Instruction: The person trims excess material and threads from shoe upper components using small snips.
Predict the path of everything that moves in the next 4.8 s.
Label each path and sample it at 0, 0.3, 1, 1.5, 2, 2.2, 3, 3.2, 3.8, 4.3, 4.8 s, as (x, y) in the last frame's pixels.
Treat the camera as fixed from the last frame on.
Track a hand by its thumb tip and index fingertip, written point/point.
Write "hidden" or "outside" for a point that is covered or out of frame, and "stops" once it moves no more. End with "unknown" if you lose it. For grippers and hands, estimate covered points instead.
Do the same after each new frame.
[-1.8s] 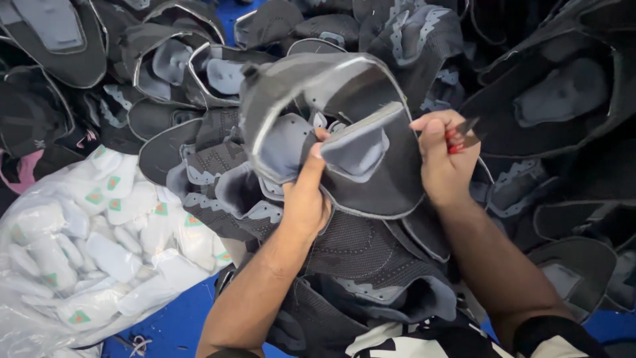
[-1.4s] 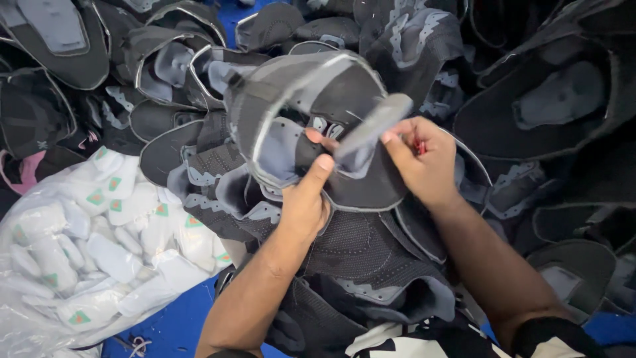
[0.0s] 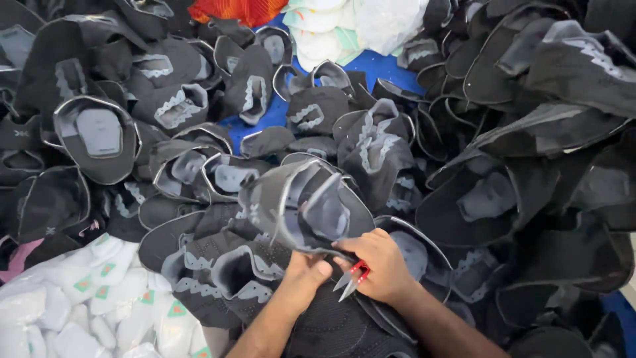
red-handled thread snips: (353, 277) (462, 231) (397, 227) (397, 225) (398, 222) (398, 223) (402, 229) (402, 228) (400, 217) (409, 171) (367, 169)
black knit shoe upper with grey trim: (310, 209) (385, 182) (325, 235) (325, 234) (325, 232) (326, 234) (326, 236) (327, 234) (326, 226) (323, 146) (300, 152)
left hand: (322, 263)/(318, 219) (276, 239)/(299, 221) (279, 240)/(309, 226) (282, 238)/(310, 224) (284, 235)/(313, 218) (285, 237)/(314, 221) (287, 242)/(314, 229) (287, 241)/(312, 228) (297, 233)/(312, 215) (285, 161)/(293, 142) (271, 168)/(277, 156)
right hand: (341, 262)/(336, 243) (404, 245)/(402, 207) (372, 230)/(355, 220) (372, 229)/(356, 219) (373, 228)/(359, 217) (374, 228)/(357, 218) (377, 232)/(352, 221) (377, 232)/(353, 220) (375, 223)/(361, 211) (365, 178)/(365, 146) (479, 202)/(471, 194)

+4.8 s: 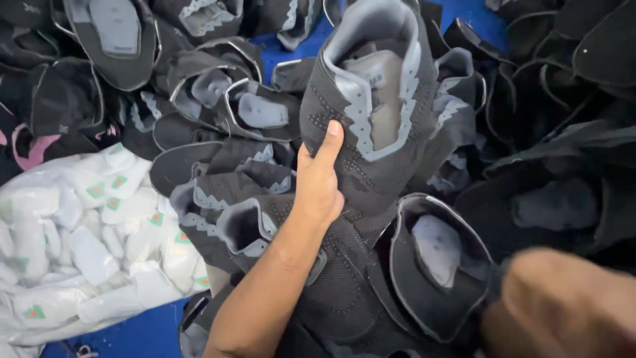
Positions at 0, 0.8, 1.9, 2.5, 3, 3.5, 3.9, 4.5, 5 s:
red-handled thread snips: (452, 158) (378, 135) (420, 158) (432, 159) (387, 137) (390, 146) (399, 147) stops
black knit shoe upper with grey trim: (373, 114) (351, 122) (358, 128) (357, 134) (352, 128) (353, 138) (367, 141) (363, 138) (367, 142)
left hand: (334, 127)/(342, 112) (321, 137)/(336, 123) (332, 141)/(343, 130) (322, 138)/(335, 126) (325, 140)/(336, 127) (325, 143)/(334, 127) (342, 147)/(352, 135) (330, 140)/(344, 130) (337, 144)/(349, 135)
right hand: (584, 235)/(574, 221) (373, 141)/(381, 143) (392, 146)/(401, 140) (412, 146)/(411, 149) (383, 144)/(392, 149) (387, 151)/(394, 157) (387, 146)/(400, 153) (391, 145)/(408, 142) (388, 150)/(408, 153)

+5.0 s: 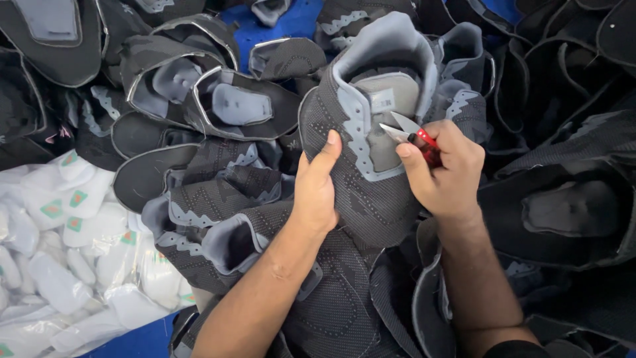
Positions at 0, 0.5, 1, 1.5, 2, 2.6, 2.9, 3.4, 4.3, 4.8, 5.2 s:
red-handled thread snips: (414, 136) (412, 138) (410, 140) (401, 141) (417, 154) (436, 170) (411, 170) (398, 135) (468, 118) (409, 136) (402, 139)
black knit shoe upper with grey trim: (370, 131) (371, 132) (353, 122) (356, 124) (363, 129) (370, 135) (364, 133) (356, 123) (352, 126) (360, 130) (363, 134)
left hand: (334, 135)/(348, 122) (341, 137)/(355, 122) (317, 129)/(333, 112) (323, 132)/(340, 117) (327, 133)/(341, 117) (341, 137)/(354, 123) (335, 135)/(349, 124) (324, 132)/(339, 115) (312, 129)/(341, 115) (322, 133)/(340, 117) (329, 133)/(346, 118)
right hand: (396, 143)/(420, 144) (398, 139)/(417, 145) (403, 140)/(416, 143) (385, 144)/(408, 144) (439, 141)/(432, 147) (413, 140)/(434, 125) (397, 151)/(400, 149) (392, 141)/(407, 146) (470, 125)/(444, 143) (405, 145)/(416, 154) (389, 146)/(409, 149)

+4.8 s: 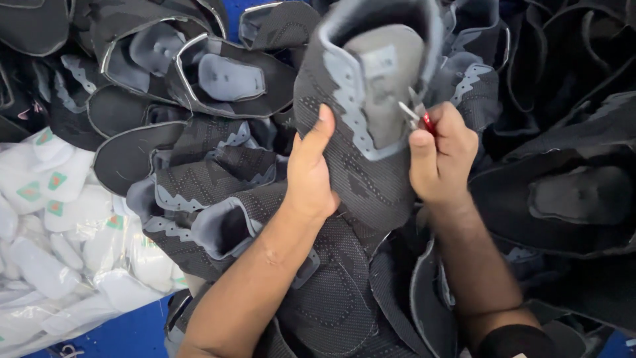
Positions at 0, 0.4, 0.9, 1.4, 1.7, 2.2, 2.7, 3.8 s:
red-handled thread snips: (419, 116) (411, 120) (450, 122) (459, 149) (472, 114) (478, 124) (397, 136) (443, 96)
black knit shoe upper with grey trim: (366, 109) (369, 113) (374, 116) (373, 118) (365, 110) (361, 105) (356, 52) (339, 83)
left hand: (325, 112)/(344, 93) (332, 111)/(351, 96) (336, 111)/(354, 95) (339, 111)/(356, 98) (320, 104)/(348, 89) (324, 111)/(350, 93) (289, 137)/(349, 102) (308, 113)/(344, 73)
right hand: (415, 127)/(425, 137) (397, 128)/(418, 130) (445, 131)/(441, 131) (420, 136)/(432, 134) (484, 124)/(465, 128) (465, 97)/(465, 89) (360, 168)/(402, 94) (413, 113)/(400, 96)

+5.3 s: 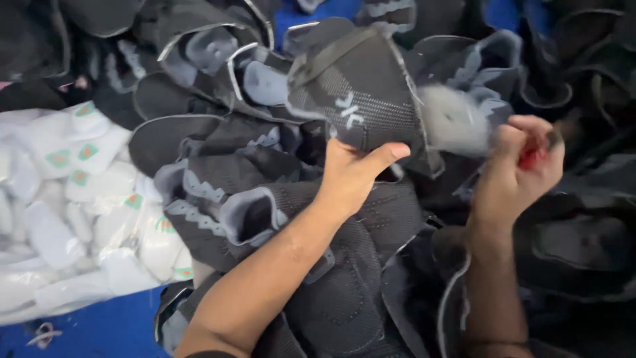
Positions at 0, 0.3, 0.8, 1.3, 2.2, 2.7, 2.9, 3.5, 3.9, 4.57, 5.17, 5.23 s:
red-handled thread snips: (537, 152) (505, 186) outside (483, 164) outside (602, 143) (563, 126) (399, 91) (481, 110) (586, 340) hidden hidden
black knit shoe upper with grey trim: (358, 99) (381, 110) (376, 109) (415, 157) hidden hidden hidden hidden hidden hidden hidden hidden
black knit shoe upper with grey trim: (445, 293) (445, 293) (445, 293) (445, 293) (445, 293) (445, 293) (445, 293) (445, 293) (445, 293) (488, 299) (481, 256) (480, 251)
left hand: (401, 150)/(395, 124) (421, 170)/(410, 135) (398, 164)/(410, 146) (299, 130)/(367, 166) (401, 119)/(416, 131) (338, 114)/(351, 125) (335, 111)/(347, 123) (331, 106)/(342, 115) (407, 129)/(417, 130) outside/(460, 320) outside outside
right hand: (495, 130)/(501, 130) (461, 180)/(493, 129) (626, 148)/(585, 161) (466, 155)/(474, 166) outside (580, 134)/(556, 145) (540, 120)/(529, 122) (387, 92)/(393, 92) (456, 106)/(452, 103) (562, 304)/(571, 300) unknown

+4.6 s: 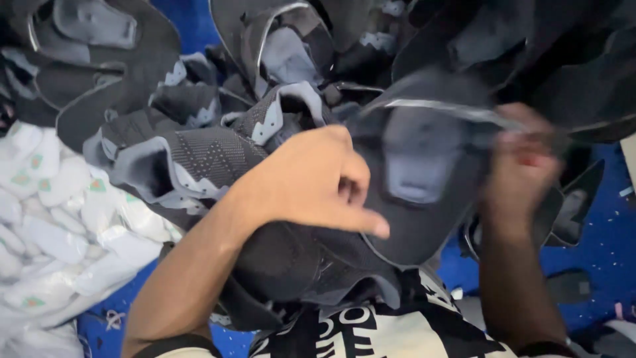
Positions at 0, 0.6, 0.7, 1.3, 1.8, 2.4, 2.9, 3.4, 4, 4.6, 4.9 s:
red-handled thread snips: (535, 157) hidden hidden hidden hidden (358, 199) (380, 170) (413, 124) (335, 114) (327, 129) (337, 120)
black knit shoe upper with grey trim: (422, 164) (381, 126) (375, 121) (313, 65) (334, 85) (298, 79) (300, 86) (303, 96) (235, 95) (245, 94) (239, 94)
left hand: (376, 230)/(345, 204) outside/(613, 203) (592, 188)/(565, 169) (250, 121)/(275, 120) (265, 132)/(279, 111) (240, 128)/(255, 100) (221, 139)/(247, 108) (254, 198)/(275, 138) (266, 154)/(260, 129) stops

